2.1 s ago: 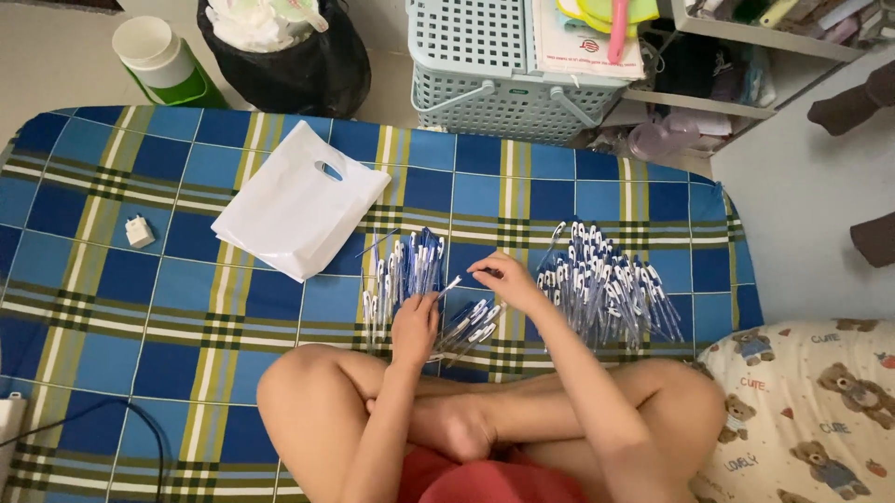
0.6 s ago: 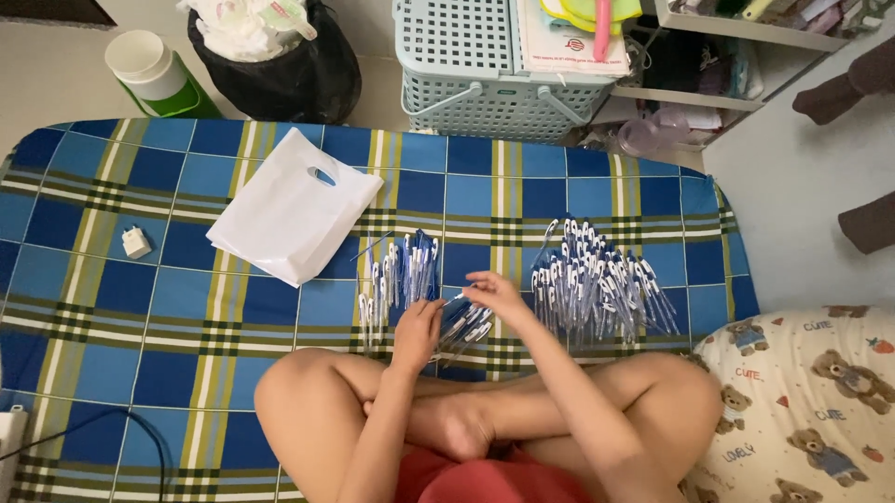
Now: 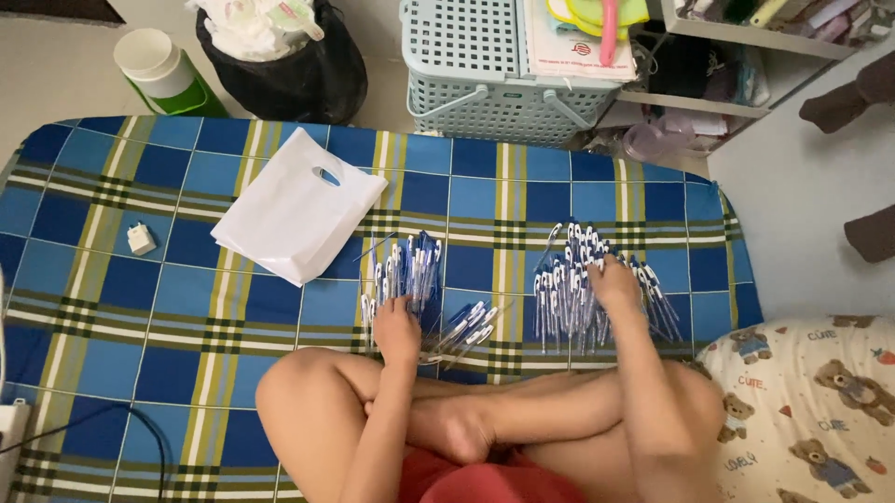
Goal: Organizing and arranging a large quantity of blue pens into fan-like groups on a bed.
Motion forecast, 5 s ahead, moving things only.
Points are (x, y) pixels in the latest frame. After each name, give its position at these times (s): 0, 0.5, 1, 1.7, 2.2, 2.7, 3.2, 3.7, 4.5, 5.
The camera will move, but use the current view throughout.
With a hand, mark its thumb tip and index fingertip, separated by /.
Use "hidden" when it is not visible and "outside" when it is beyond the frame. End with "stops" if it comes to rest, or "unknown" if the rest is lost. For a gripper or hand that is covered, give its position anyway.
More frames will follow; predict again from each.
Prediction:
blue pen with white clip: hidden hidden hidden (442, 299) (450, 311) (450, 310) (460, 313) (442, 295) (444, 293) (451, 297)
left hand: (408, 308)/(408, 295) (413, 302)/(410, 299) (413, 301)/(414, 294) (429, 311)/(439, 299) (434, 315)/(446, 305) (434, 315)/(444, 307) (444, 321)/(449, 313) (442, 302)/(441, 309) (440, 304)/(440, 299) (445, 309)/(447, 305)
right hand: (578, 273)/(596, 270) (489, 283)/(491, 277) (482, 327)/(482, 322) (499, 299)/(496, 296) (502, 300)/(500, 298) (504, 300)/(501, 299) (487, 303)/(484, 302) (482, 264)/(475, 260) (488, 280)/(485, 277) (487, 275)/(490, 270)

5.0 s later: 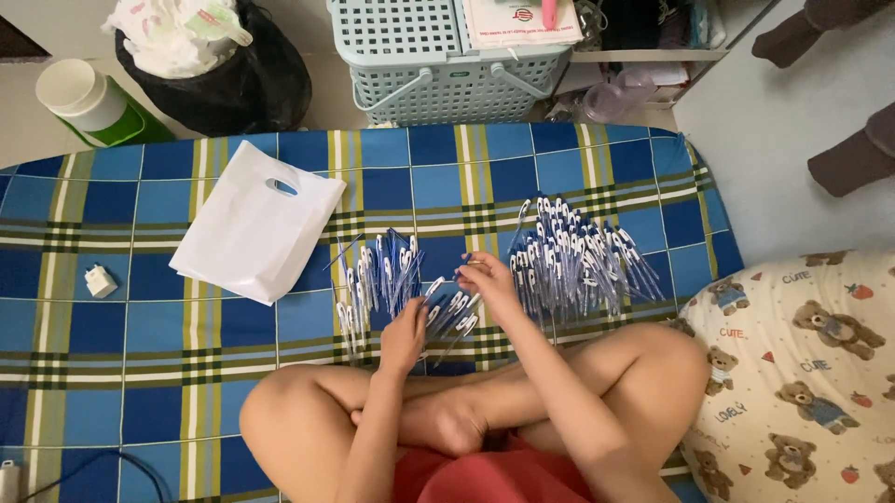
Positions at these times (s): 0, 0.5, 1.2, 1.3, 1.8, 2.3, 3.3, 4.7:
blue pen with white clip: (428, 293) (433, 297) (438, 302) (439, 304) (441, 303) (532, 259) hidden hidden
left hand: (424, 307)/(426, 302) (428, 307)/(432, 303) (432, 312)/(436, 309) (433, 315)/(435, 311) (435, 315)/(440, 311) (413, 303)/(413, 294) (384, 296)/(384, 291) (388, 299)/(390, 290)
right hand: (461, 267)/(464, 260) (444, 278)/(449, 281) (453, 277)/(458, 289) (454, 280)/(457, 291) (454, 281)/(456, 287) (522, 261)/(533, 247) (419, 270)/(425, 277) (436, 237)/(439, 243)

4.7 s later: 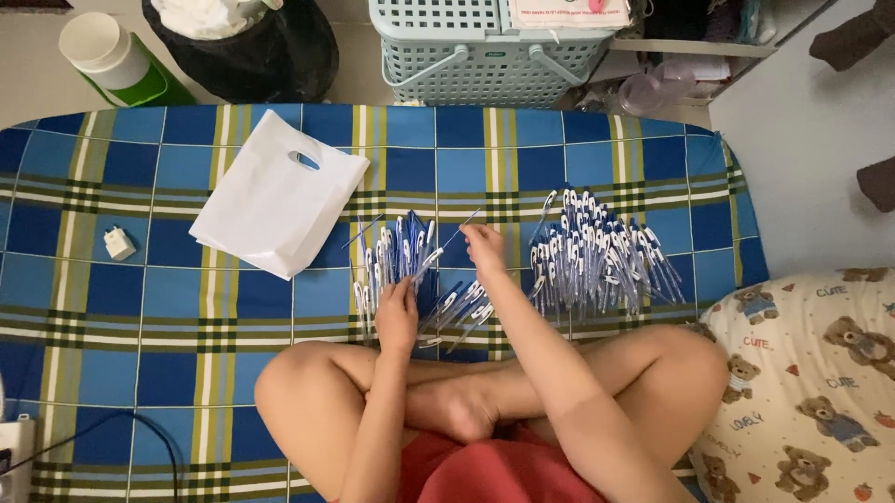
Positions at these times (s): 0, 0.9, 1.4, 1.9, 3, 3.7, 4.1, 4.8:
blue pen with white clip: (424, 268) (413, 272) (431, 272) (434, 275) (441, 279) (500, 267) (582, 242) hidden
left hand: (409, 285)/(410, 276) (410, 287)/(410, 279) (420, 287)/(423, 277) (422, 289)/(425, 277) (426, 291)/(429, 279) (456, 305)/(456, 297) (420, 289)/(413, 283) (412, 281)/(407, 278)
right hand: (460, 225)/(462, 231) (429, 280)/(437, 281) (468, 242)/(467, 233) (472, 245)/(470, 239) (456, 265)/(457, 265) (499, 255)/(503, 238) (559, 240)/(575, 225) (432, 279)/(421, 273)

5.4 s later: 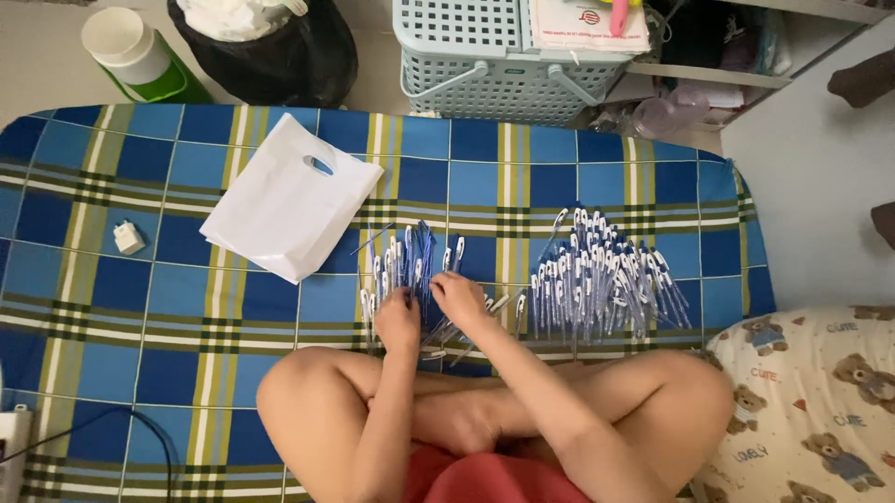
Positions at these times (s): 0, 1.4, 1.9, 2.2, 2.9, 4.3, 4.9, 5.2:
blue pen with white clip: hidden (431, 296) (435, 297) (439, 295) (433, 298) (455, 311) (454, 312) (468, 311)
left hand: (412, 296)/(408, 289) (425, 308)/(432, 298) (427, 308)/(433, 299) (430, 310)/(436, 299) (430, 308)/(440, 293) (455, 312)/(461, 301) (456, 312)/(461, 301) (469, 322)/(472, 310)
right hand: (431, 283)/(430, 282) (462, 271)/(463, 272) (467, 266)/(467, 267) (457, 277)/(457, 277) (483, 288)/(479, 285) (477, 290)/(483, 302) (469, 301)/(470, 300) (476, 301)/(477, 284)

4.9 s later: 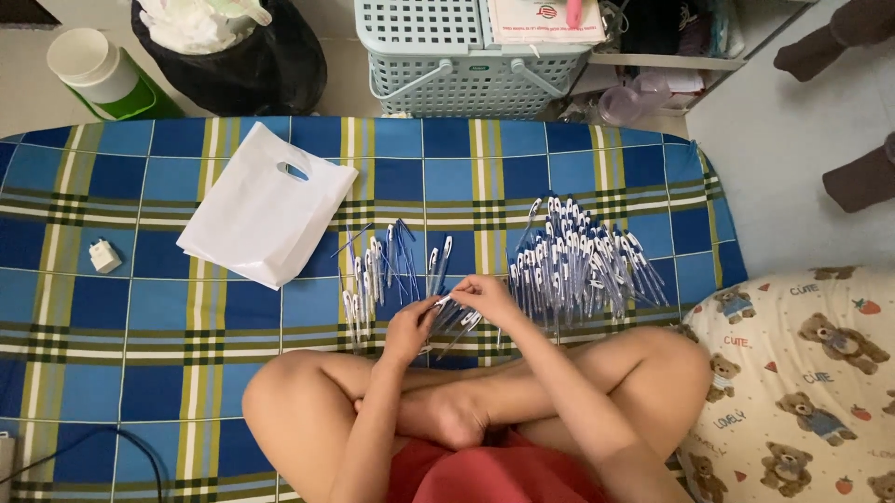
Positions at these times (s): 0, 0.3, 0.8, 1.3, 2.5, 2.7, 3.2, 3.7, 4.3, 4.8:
blue pen with white clip: (436, 306) (449, 304) (593, 243) hidden hidden hidden hidden hidden hidden hidden
left hand: (438, 305)/(443, 295) (452, 315)/(454, 303) (412, 296)/(415, 293) (414, 291)/(403, 291) (435, 303)/(431, 304) (446, 317)/(444, 317) (426, 295)/(415, 284) (419, 318)/(415, 308) (430, 296)/(419, 285) (416, 301)/(414, 299)
right hand: (450, 293)/(452, 293) (457, 293)/(457, 276) (578, 243)/(596, 229) (512, 264)/(511, 256) (467, 278)/(467, 273) (457, 284)/(456, 286) (476, 284)/(473, 288) (478, 285)/(478, 287) (488, 283)/(490, 286) (500, 272)/(502, 275)

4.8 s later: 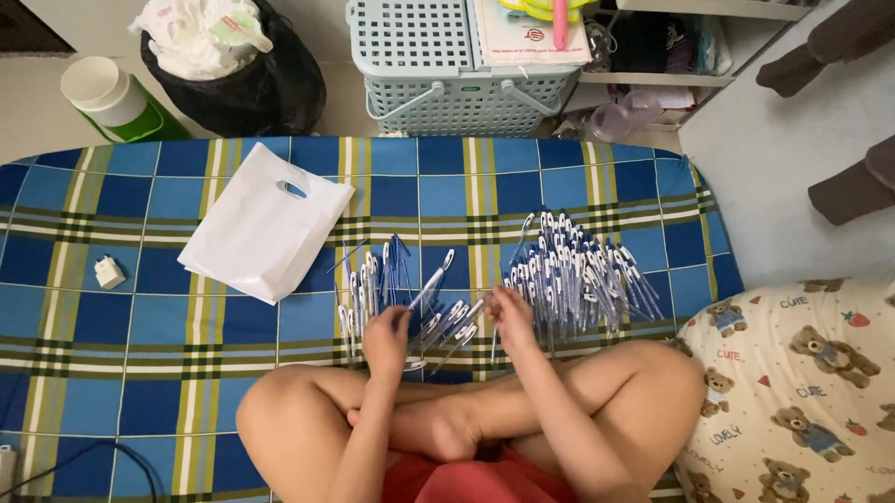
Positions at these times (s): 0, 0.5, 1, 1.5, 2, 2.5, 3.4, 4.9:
blue pen with white clip: (424, 292) (436, 305) (437, 307) (429, 302) (388, 301) (395, 293) (430, 313) (563, 254)
left hand: (411, 315)/(409, 313) (414, 322)/(417, 317) (415, 322)/(419, 318) (422, 324)/(422, 315) (387, 316)/(391, 307) (393, 316)/(393, 306) (414, 323)/(420, 313) (397, 320)/(395, 316)
right hand: (493, 285)/(496, 288) (494, 253)/(496, 255) (493, 257)/(494, 255) (439, 279)/(442, 275) (440, 278)/(440, 279) (439, 306)/(441, 305) (461, 286)/(459, 283) (537, 264)/(562, 249)

